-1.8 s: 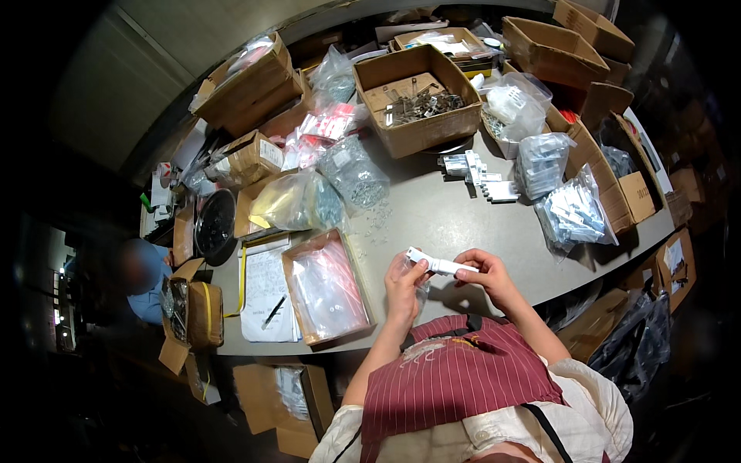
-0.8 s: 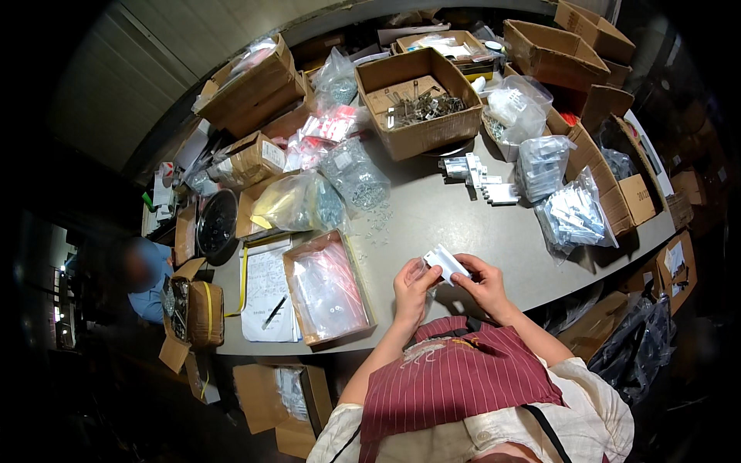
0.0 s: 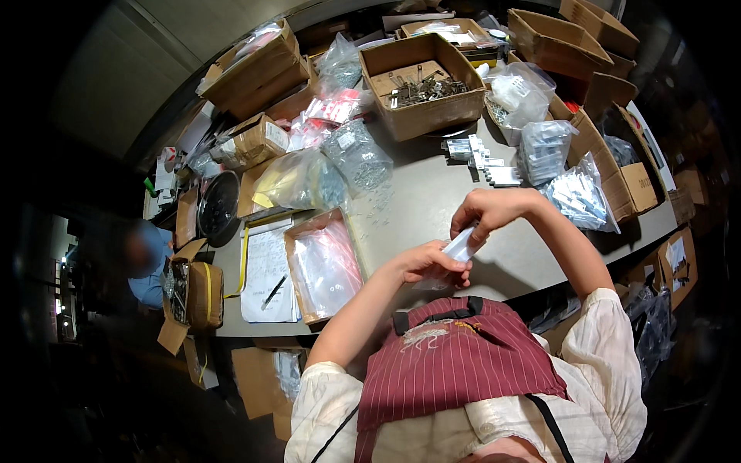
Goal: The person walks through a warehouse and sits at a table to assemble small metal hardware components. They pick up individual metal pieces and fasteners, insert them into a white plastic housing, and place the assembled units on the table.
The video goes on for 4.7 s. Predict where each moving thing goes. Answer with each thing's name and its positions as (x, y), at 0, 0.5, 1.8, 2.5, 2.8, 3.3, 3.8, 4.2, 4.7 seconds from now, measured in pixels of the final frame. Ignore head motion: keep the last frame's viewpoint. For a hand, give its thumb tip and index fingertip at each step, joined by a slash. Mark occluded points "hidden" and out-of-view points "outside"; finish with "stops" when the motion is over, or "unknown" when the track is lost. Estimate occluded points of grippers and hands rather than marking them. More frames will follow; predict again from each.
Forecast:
white plastic housing: (456, 247) (442, 234) (419, 230) hidden hidden hidden hidden hidden hidden
white plastic housing: (465, 248) (452, 238) (430, 231) hidden hidden hidden hidden hidden hidden
small clear zip bag: (440, 275) (443, 246) (422, 230) (339, 323) (308, 345) (291, 360) (258, 375) hidden hidden
small clear zip bag: hidden hidden hidden hidden hidden hidden hidden (339, 278) (408, 245)
left hand: (464, 262)/(466, 264) (456, 228)/(469, 240) (405, 226)/(406, 216) (321, 321)/(319, 320) (290, 354)/(289, 354) (266, 369)/(268, 368) (268, 384)/(266, 382) (319, 307)/(299, 289) (393, 263)/(389, 260)
right hand: (476, 244)/(457, 235) (444, 211)/(442, 204) (437, 225)/(441, 218) (346, 321)/(333, 313) (307, 348)/(294, 342) (300, 353)/(291, 347) (350, 266)/(351, 253) (351, 268)/(348, 264) (431, 255)/(431, 251)

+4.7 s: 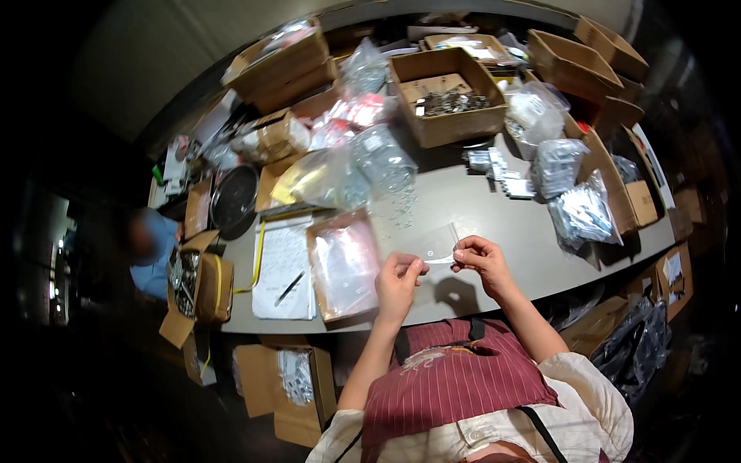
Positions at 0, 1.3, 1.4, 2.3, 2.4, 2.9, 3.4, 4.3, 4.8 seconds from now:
small clear zip bag: (434, 247) (476, 253) (464, 253) (414, 271) (416, 268) (435, 269) (468, 260) (456, 264) (468, 252)
pinch of small screws: hidden hidden hidden hidden (415, 212) (458, 245) (471, 250) (457, 266) hidden
left hand: (419, 263)/(414, 260) (477, 255)/(468, 244) (465, 254)/(458, 241) (421, 273)/(414, 263) (424, 268)/(417, 258) (442, 273)/(437, 262) (475, 268)/(473, 256) (461, 265)/(461, 258) (477, 254)/(473, 244)
right hand: (455, 257)/(455, 253) (500, 254)/(484, 240) (490, 264)/(471, 253) (433, 222)/(426, 214) (428, 221)/(420, 214) (464, 255)/(463, 248) (480, 247)/(477, 245) (477, 248)/(479, 246) (520, 207)/(522, 195)

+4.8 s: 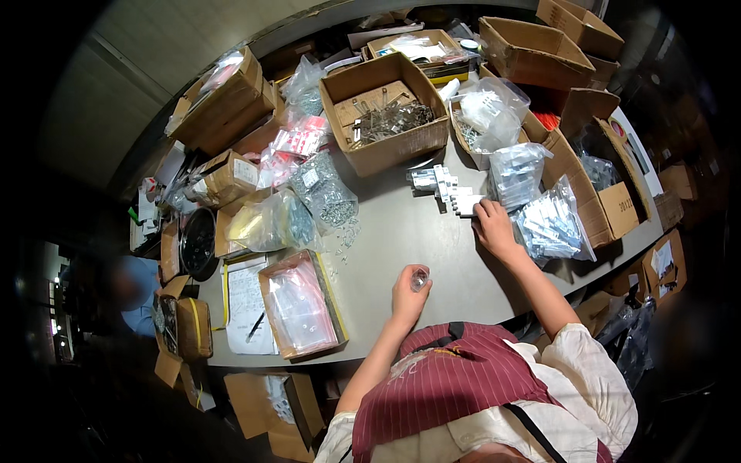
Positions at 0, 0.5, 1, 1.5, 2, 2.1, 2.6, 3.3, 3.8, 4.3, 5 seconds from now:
small clear zip bag: (419, 280) (416, 283) (410, 292) (410, 287) (402, 260) (396, 259) (420, 285) (425, 302) (423, 306) (429, 310) (427, 302)
white plastic housing: (472, 212) (445, 253) (424, 284) (430, 280) (427, 268) (430, 273) (426, 248) (418, 265) (418, 276) (427, 278) (420, 279)
white plastic housing: (471, 205) (452, 254) (437, 272) (440, 274) (442, 267) (445, 270) (445, 247) (438, 260) (429, 273) (438, 278) (434, 279)
left hand: (429, 281)/(423, 271) (430, 280)/(425, 272) (420, 277)/(419, 270) (426, 283)/(425, 271) (404, 262)/(417, 259) (391, 258)/(404, 256) (432, 296)/(430, 276) (439, 289)/(442, 274) (439, 297)/(441, 286) (432, 291)/(444, 282) (431, 291)/(438, 273)
right hand: (477, 223)/(478, 210) (450, 261)/(450, 255) (436, 279)/(434, 277) (437, 286)/(437, 282) (436, 274)/(431, 266) (439, 277)/(435, 270) (435, 258)/(431, 240) (430, 270)/(424, 260) (426, 270)/(424, 251) stops

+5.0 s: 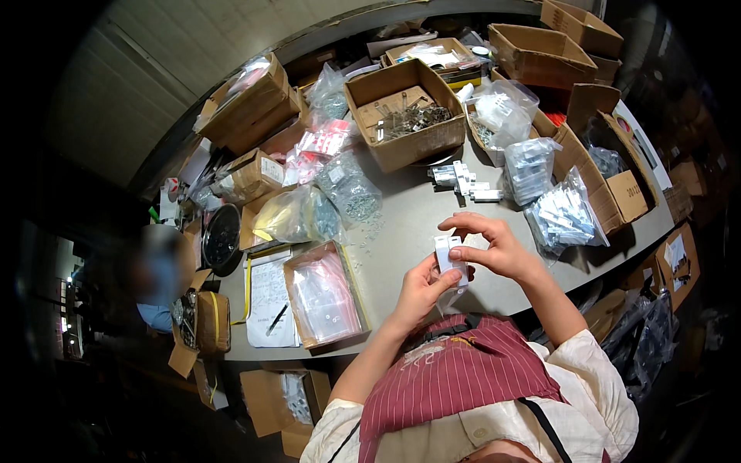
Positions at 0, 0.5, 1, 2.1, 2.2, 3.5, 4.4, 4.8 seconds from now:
small clear zip bag: (450, 285) (434, 277) (446, 259) (291, 389) (281, 396) hidden hidden hidden
white plastic housing: (445, 259) (428, 282) (440, 265) (287, 394) hidden hidden hidden hidden
white plastic housing: (457, 259) (438, 282) (453, 264) (289, 386) hidden hidden hidden hidden
small clear zip bag: hidden hidden hidden hidden hidden (440, 306) (444, 289) (402, 306)
left hand: (455, 272)/(461, 256) (434, 258)/(424, 223) (422, 253)/(424, 248) (278, 400)/(282, 399) (272, 409)/(275, 407) (422, 278)/(414, 263) (440, 272)/(427, 277) (401, 289)/(390, 276)
right hand: (453, 253)/(446, 232) (451, 269)/(445, 258) (454, 249)/(455, 241) (334, 327)/(330, 314) (344, 310)/(340, 295) (451, 284)/(445, 278) (456, 282)/(451, 261) (437, 312)/(410, 303)

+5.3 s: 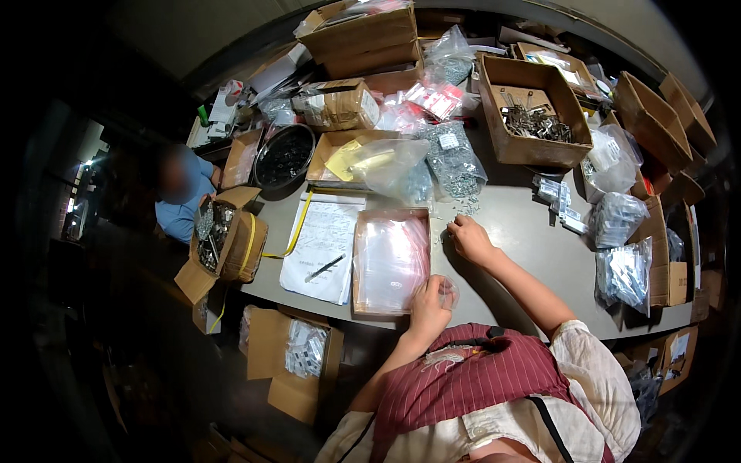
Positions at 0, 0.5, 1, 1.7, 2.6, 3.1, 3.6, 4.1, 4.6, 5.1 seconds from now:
small clear zip bag: (446, 294) (451, 291) (501, 278) (513, 275) (500, 269) (493, 265) (495, 267) (477, 275) (492, 267) (495, 270)
white plastic housing: hidden hidden hidden hidden hidden hidden hidden hidden (565, 225) (528, 260)
white plastic housing: hidden hidden hidden hidden hidden hidden hidden hidden (568, 220) (534, 262)
pinch of small screws: (450, 229) (456, 245) (537, 250) (533, 275) (535, 261) (542, 243) (512, 258) (484, 287) hidden hidden
left hand: (450, 295)/(444, 284) (457, 292)/(452, 281) (504, 280)/(501, 274) (518, 283)/(519, 274) (507, 274)/(507, 266) (504, 272)/(499, 259) (500, 273)/(500, 263) (489, 262)/(492, 253) (500, 279)/(501, 269) (508, 276)/(503, 271)
right hand: (452, 238)/(451, 229) (463, 257)/(458, 251) (542, 257)/(542, 250) (531, 289)/(538, 276) (534, 264)/(538, 258) (541, 247)/(545, 247) (515, 258)/(513, 255) (508, 273)/(513, 266) (561, 225)/(566, 214) (534, 264)/(533, 256)

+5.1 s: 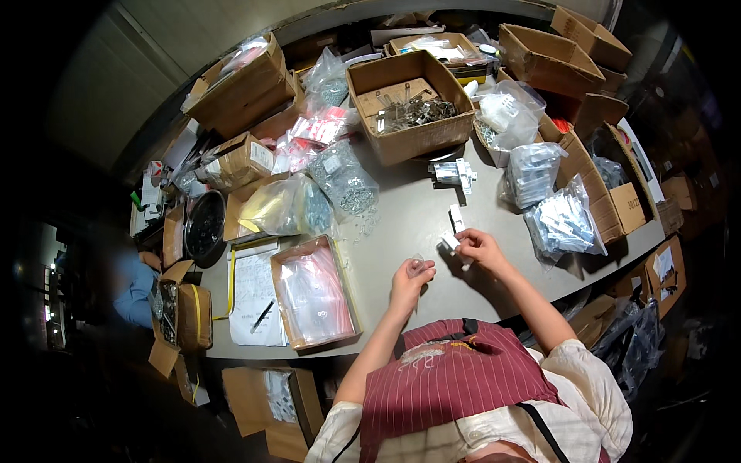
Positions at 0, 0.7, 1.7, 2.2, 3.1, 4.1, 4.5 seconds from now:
small clear zip bag: (417, 270) (411, 274) (433, 301) (430, 274) (437, 250) (415, 284) (324, 353)
white plastic housing: (452, 248) (433, 275) (423, 255) (423, 268) (447, 252) (418, 283) (327, 358)
white plastic housing: (459, 247) (444, 272) (437, 252) (433, 265) (457, 244) (425, 279) (325, 350)
left hand: (431, 270)/(426, 267) (432, 269)/(421, 268) (448, 281)/(450, 275) (452, 289)/(456, 286) (406, 252)/(409, 247) (391, 285)/(387, 285) (299, 358)/(304, 354)
right hand: (459, 249)/(456, 241) (442, 275)/(443, 273) (434, 266)/(427, 253) (435, 258)/(422, 239) (438, 246)/(442, 244) (407, 281)/(408, 275) (335, 338)/(333, 332)

